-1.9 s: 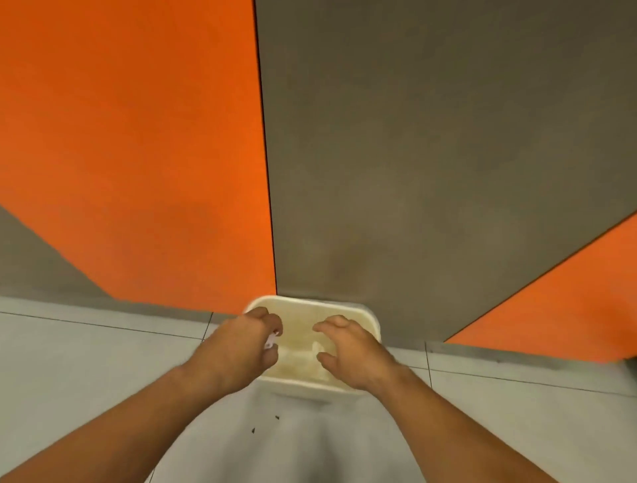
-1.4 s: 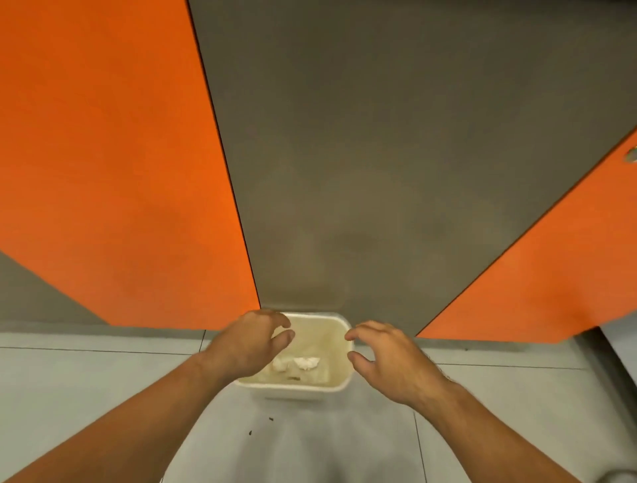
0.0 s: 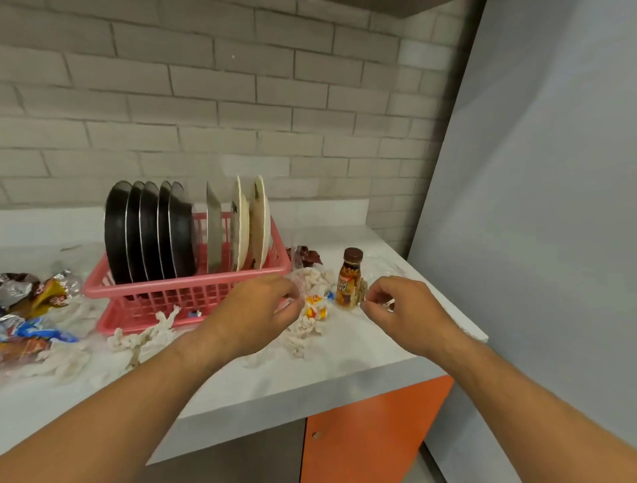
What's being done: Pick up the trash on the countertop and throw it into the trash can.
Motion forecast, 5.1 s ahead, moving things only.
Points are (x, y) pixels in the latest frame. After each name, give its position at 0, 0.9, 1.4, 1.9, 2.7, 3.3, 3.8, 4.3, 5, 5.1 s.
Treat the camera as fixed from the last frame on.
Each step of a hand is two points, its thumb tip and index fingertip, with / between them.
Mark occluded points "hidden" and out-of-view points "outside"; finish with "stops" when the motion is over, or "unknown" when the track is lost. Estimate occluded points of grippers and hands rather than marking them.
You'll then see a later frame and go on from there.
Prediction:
clear plastic wrap: (383, 268) (383, 268) (364, 234) (370, 201) (333, 218) hidden hidden hidden hidden hidden
small drink bottle with brown cap: (348, 280) (348, 280) (348, 280) (348, 280) (400, 248) (453, 296) (456, 300) (446, 303) (393, 290) (370, 308)
crumpled white tissue: (394, 318) (394, 318) (394, 318) (394, 318) (394, 318) (394, 318) (394, 318) (399, 320) (336, 274) (314, 290)
left hand: (304, 299)/(302, 305) (367, 207)/(365, 209) (367, 210)/(360, 209) (376, 177)/(372, 183) (335, 219)/(343, 216) (401, 294)/(389, 287) (402, 280)/(400, 278) (400, 320)/(392, 317) (348, 282)/(335, 272) (327, 299)/(316, 287)
right hand: (361, 302)/(364, 305) (378, 272)/(386, 251) (380, 236)/(376, 241) (373, 199)/(362, 184) (379, 227)/(379, 218) (417, 271)/(418, 265) (417, 275)/(418, 269) (407, 279)/(408, 273) (370, 261)/(374, 244) (347, 275)/(351, 256)

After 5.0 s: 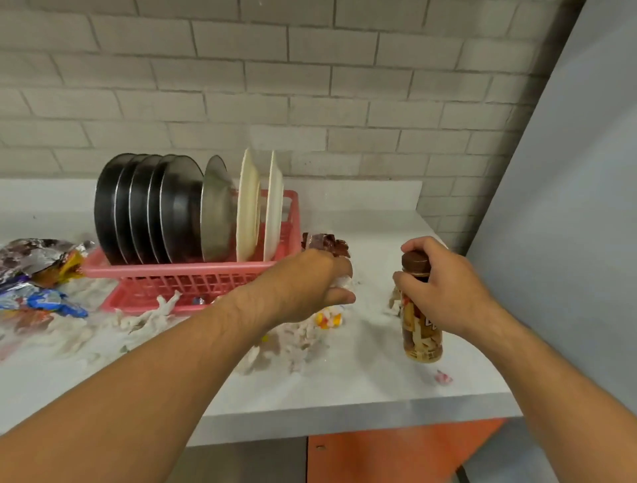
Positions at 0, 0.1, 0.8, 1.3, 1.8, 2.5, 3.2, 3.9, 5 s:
small drink bottle with brown cap: (420, 314) (380, 337) outside outside outside outside outside hidden hidden
crumpled white tissue: (343, 283) (310, 302) outside outside outside outside outside hidden hidden
left hand: (357, 296)/(346, 279) (324, 317)/(317, 296) outside outside outside outside outside outside/(212, 474) (410, 292)/(402, 285)
right hand: (394, 270)/(402, 248) (356, 287)/(366, 262) outside/(225, 465) outside outside outside outside outside/(306, 455) (450, 309)/(443, 303)

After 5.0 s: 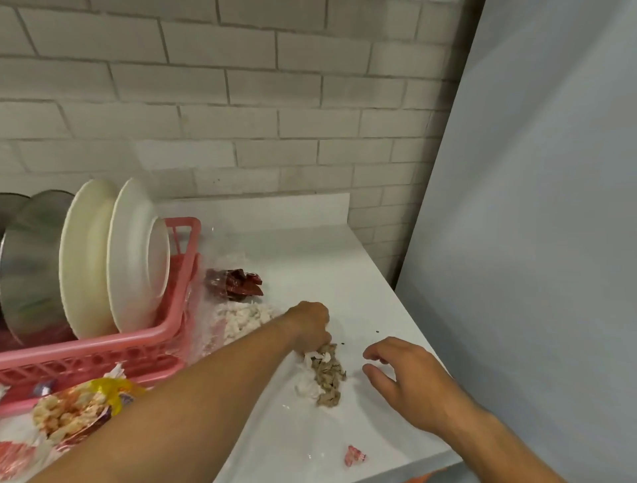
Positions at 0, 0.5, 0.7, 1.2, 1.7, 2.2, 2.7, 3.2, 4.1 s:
crumpled brown paper strip: (324, 350) (309, 293) (310, 295) (300, 313) (304, 321) (307, 330) (267, 336) (211, 345) hidden
crumpled brown paper wad: (329, 381) (340, 369) (341, 370) (343, 368) (347, 360) (351, 352) (355, 344) hidden hidden
small white tissue scrap: (317, 359) (306, 313) (314, 343) (314, 343) (317, 345) (312, 325) hidden hidden hidden
small white tissue ball: (309, 389) (309, 389) (309, 389) (309, 389) (309, 389) (309, 389) (313, 368) hidden hidden
left hand: (329, 334)/(323, 322) (312, 266)/(302, 283) (333, 309)/(305, 284) (303, 320)/(303, 319) (314, 322)/(312, 326) (312, 330)/(313, 330) (325, 369)/(311, 365) (222, 346)/(237, 342) outside
right hand: (364, 362)/(359, 350) (348, 353)/(345, 337) (346, 355)/(347, 338) (330, 367)/(336, 335) (376, 347)/(360, 345) (355, 351)/(347, 348) (328, 344)/(346, 354) (270, 342)/(305, 382) outside

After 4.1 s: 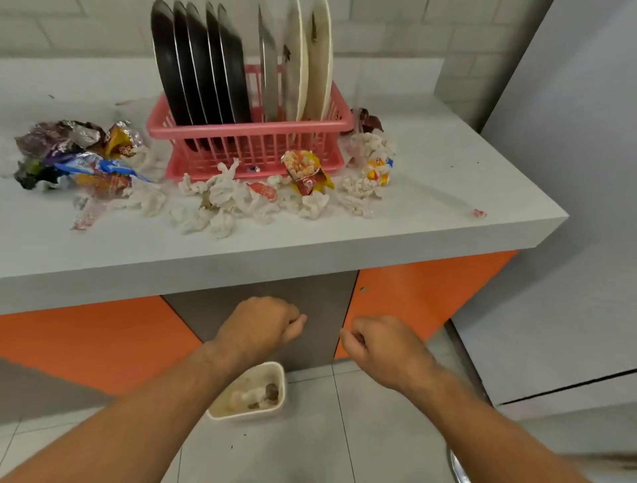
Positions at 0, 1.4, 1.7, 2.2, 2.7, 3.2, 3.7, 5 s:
dark red wrapper: (366, 122) (366, 122) (366, 122) (366, 122) (366, 122) (366, 122) (371, 115) (418, 152)
clear plastic wrapper with pink print: (348, 149) (348, 149) (348, 149) (348, 149) (348, 149) hidden hidden (392, 105)
left hand: (306, 312)/(284, 331) (249, 394)/(247, 380) (237, 380)/(238, 372) (304, 307)/(302, 299) (377, 211)/(367, 205) (402, 105)/(396, 107) (399, 83)/(393, 85) (402, 64)/(390, 49)
right hand: (343, 327)/(369, 349) (263, 393)/(260, 394) (262, 381)/(264, 375) (335, 305)/(334, 303) (425, 219)/(418, 208) (430, 128)/(425, 124) (375, 112)/(372, 101) (431, 142)/(425, 138)

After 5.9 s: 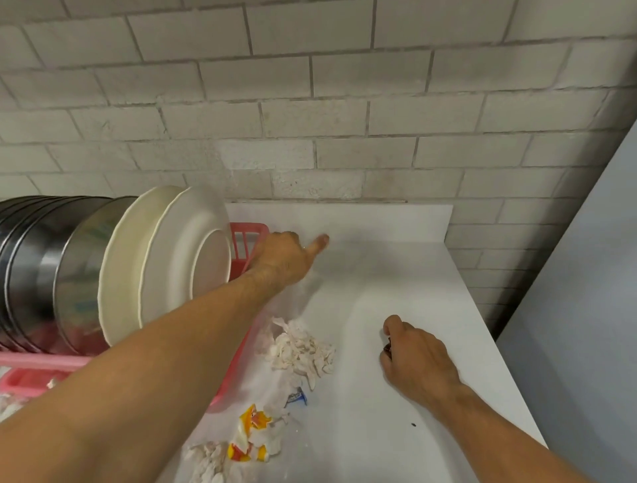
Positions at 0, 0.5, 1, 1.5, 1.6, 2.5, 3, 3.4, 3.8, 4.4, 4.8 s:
dark red wrapper: (388, 350) (389, 353) (395, 346) (387, 336) (375, 339) outside outside outside outside hidden hidden
clear plastic wrapper with pink print: hidden hidden (305, 295) (284, 292) (276, 313) outside outside outside outside outside outside
left hand: (325, 243)/(293, 251) (286, 303)/(298, 280) (317, 246)/(303, 266) (294, 288)/(301, 285) (309, 313)/(297, 310) outside outside outside outside outside outside
right hand: (390, 346)/(390, 338) (387, 346)/(381, 336) (390, 343)/(394, 345) (389, 338)/(374, 329) (370, 340)/(357, 325) outside outside outside outside outside outside

